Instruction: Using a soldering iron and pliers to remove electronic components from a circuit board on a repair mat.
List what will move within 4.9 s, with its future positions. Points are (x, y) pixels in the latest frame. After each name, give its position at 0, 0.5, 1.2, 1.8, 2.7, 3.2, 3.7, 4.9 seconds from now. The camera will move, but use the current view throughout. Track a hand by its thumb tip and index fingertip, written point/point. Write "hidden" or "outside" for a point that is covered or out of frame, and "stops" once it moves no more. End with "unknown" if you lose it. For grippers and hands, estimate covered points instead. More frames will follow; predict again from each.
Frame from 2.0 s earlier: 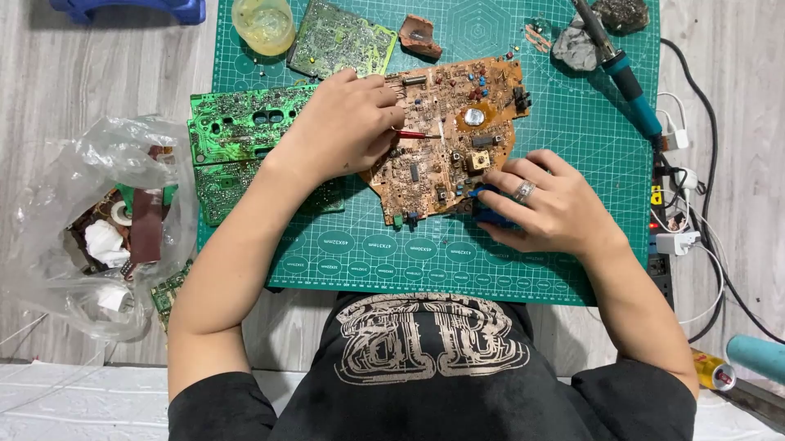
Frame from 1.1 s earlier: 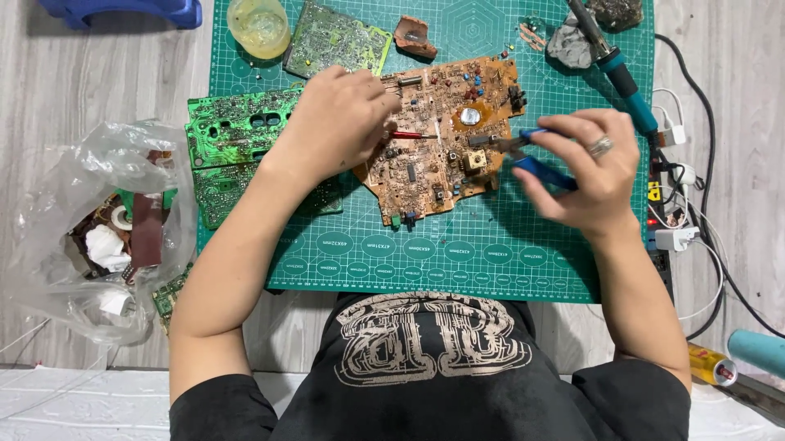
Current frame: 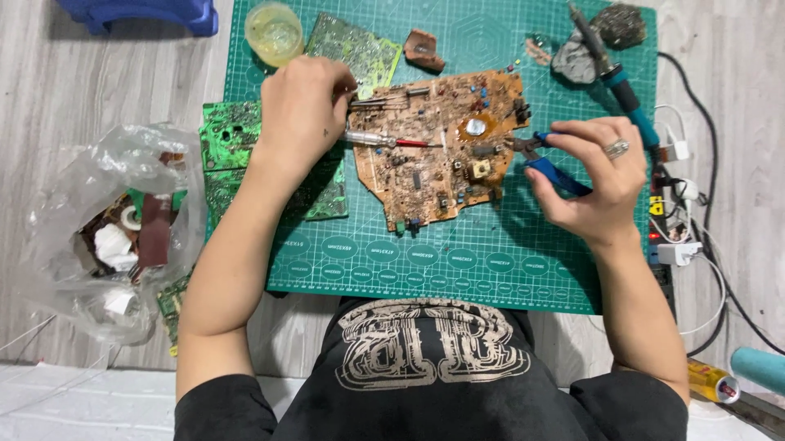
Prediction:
blue-handled cutting pliers: (545, 159) (549, 152) (546, 150) (544, 149) (544, 149) (539, 154) (520, 160) (468, 121)
metal tweezers: (374, 102) (382, 99) (397, 105) (422, 121) (423, 125) (417, 124) (408, 121) (408, 118)
left hand: (338, 92)/(342, 86) (350, 103)/(356, 94) (379, 107)/(388, 93) (410, 118)/(413, 108) (411, 120)/(401, 112) (396, 121)/(392, 108) (393, 115)/(393, 95) (393, 115)/(391, 101)
right hand: (531, 165)/(549, 141) (535, 157)/(554, 133) (536, 156)/(552, 132) (536, 156)/(552, 132) (537, 156)/(552, 133) (527, 161)/(542, 133) (510, 159)/(530, 124) (458, 127)/(482, 97)

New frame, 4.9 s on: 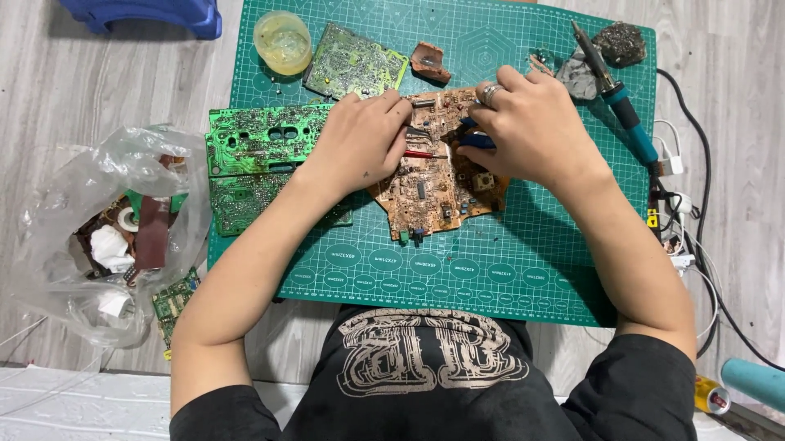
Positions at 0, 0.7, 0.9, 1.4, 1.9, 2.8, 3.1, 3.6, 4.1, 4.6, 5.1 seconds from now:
blue-handled cutting pliers: (472, 135) (480, 131) (480, 125) (476, 127) (475, 128) (485, 133) (487, 134) (483, 134) (488, 127) (485, 133) (483, 134)
metal tweezers: (415, 130) (415, 131) (414, 129) (420, 117) (420, 119) hidden hidden hidden (404, 115) (412, 125) hidden
left hand: (400, 126)/(398, 112) (399, 127)/(400, 113) (398, 124)/(397, 111) (400, 114)/(402, 103) (398, 111)/(405, 108) (362, 94)/(377, 70) (375, 101)/(380, 85) (375, 102)/(377, 89) (397, 113)/(399, 106) (409, 125)/(405, 117) (409, 126)/(404, 118)
right hand: (463, 140)/(487, 112) (465, 135)/(492, 104) (467, 123)/(494, 93) (465, 125)/(493, 104) (464, 127)/(493, 104) (476, 138)/(498, 102) (478, 141)/(497, 103) (474, 143)/(494, 117) (482, 128)/(502, 100) (482, 139)/(494, 108) (477, 141)/(498, 116)

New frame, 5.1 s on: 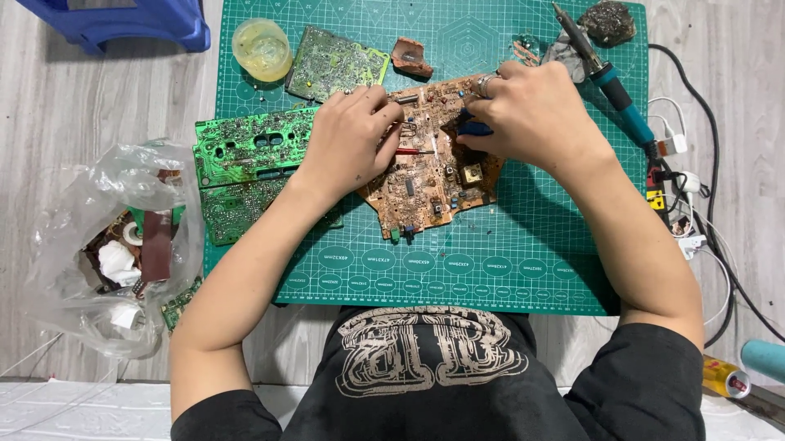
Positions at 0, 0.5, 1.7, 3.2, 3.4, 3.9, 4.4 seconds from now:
right hand: (466, 133)/(485, 106) (456, 131)/(492, 110) (453, 129)/(473, 97) (461, 124)/(479, 98) (461, 127)/(475, 102) (452, 134)/(463, 101) (458, 128)/(472, 99)

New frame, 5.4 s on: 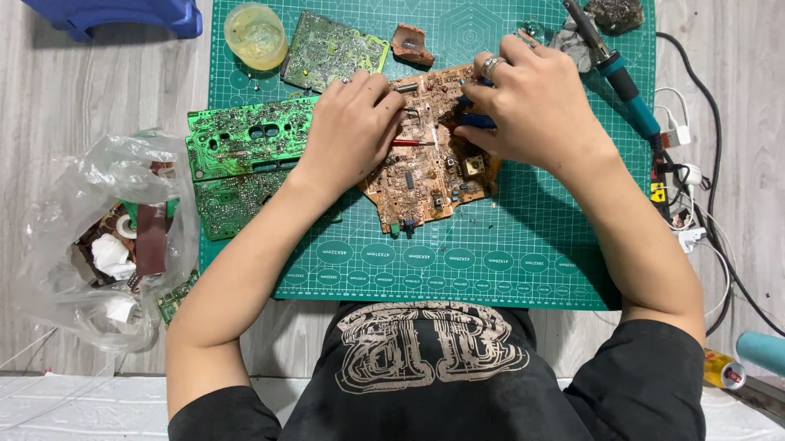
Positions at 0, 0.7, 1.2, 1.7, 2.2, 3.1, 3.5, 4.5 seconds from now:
right hand: (464, 118)/(477, 86) (466, 119)/(475, 84) (466, 125)/(473, 93) (469, 121)/(473, 88) (465, 118)/(479, 85) (454, 119)/(501, 106) (453, 107)/(483, 97) (471, 121)/(478, 72)

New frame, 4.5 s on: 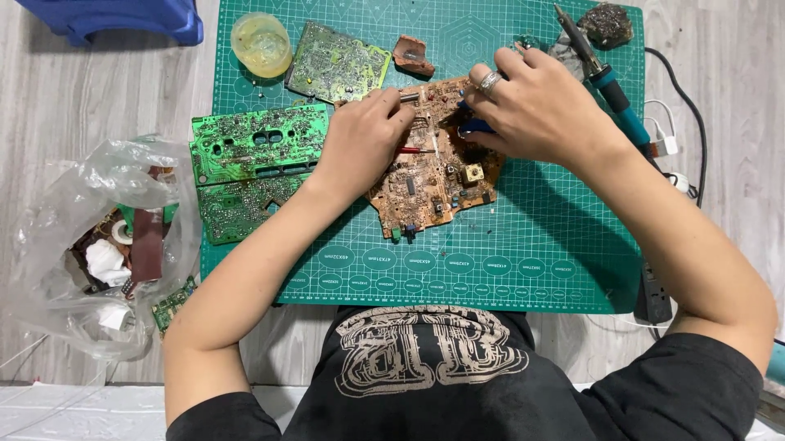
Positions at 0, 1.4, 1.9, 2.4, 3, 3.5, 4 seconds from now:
blue-handled cutting pliers: (472, 123) (467, 124) (460, 130) (501, 108) (525, 106) (524, 124) (518, 139)
left hand: (399, 114)/(401, 113) (401, 116)/(402, 112) (401, 113)/(400, 113) (401, 112)/(403, 111) (400, 113)/(407, 89) (395, 116)/(397, 109) (389, 120)/(390, 117)
right hand: (469, 129)/(476, 82) (463, 130)/(480, 97) (456, 135)/(485, 108) (489, 106)/(517, 84) (513, 96)/(530, 55) (514, 127)/(514, 84) (505, 147)/(502, 103)

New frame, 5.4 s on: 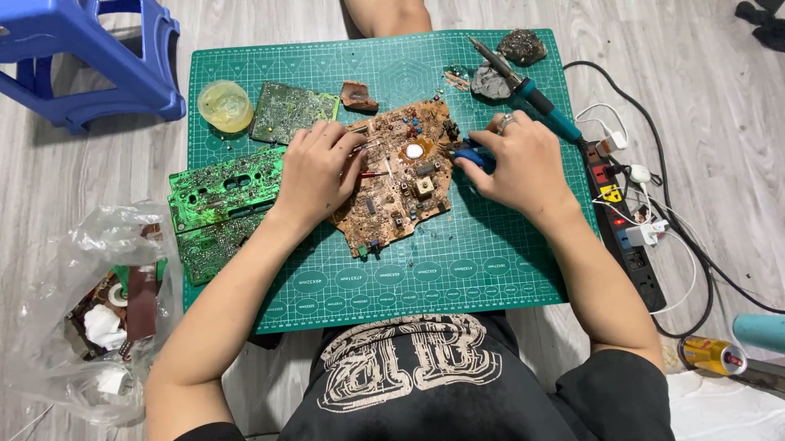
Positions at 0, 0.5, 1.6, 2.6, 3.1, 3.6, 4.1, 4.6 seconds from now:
blue-handled cutting pliers: (471, 153) (460, 152) (463, 150) (473, 155) (474, 160) (469, 161) (485, 163) (482, 166)
right hand: (464, 159)/(475, 138) (451, 154)/(467, 135) (454, 151)/(475, 140) (463, 159)/(473, 131) (463, 166)/(472, 142) (461, 166)/(470, 144) (474, 173)/(478, 148) (470, 175)/(472, 150)

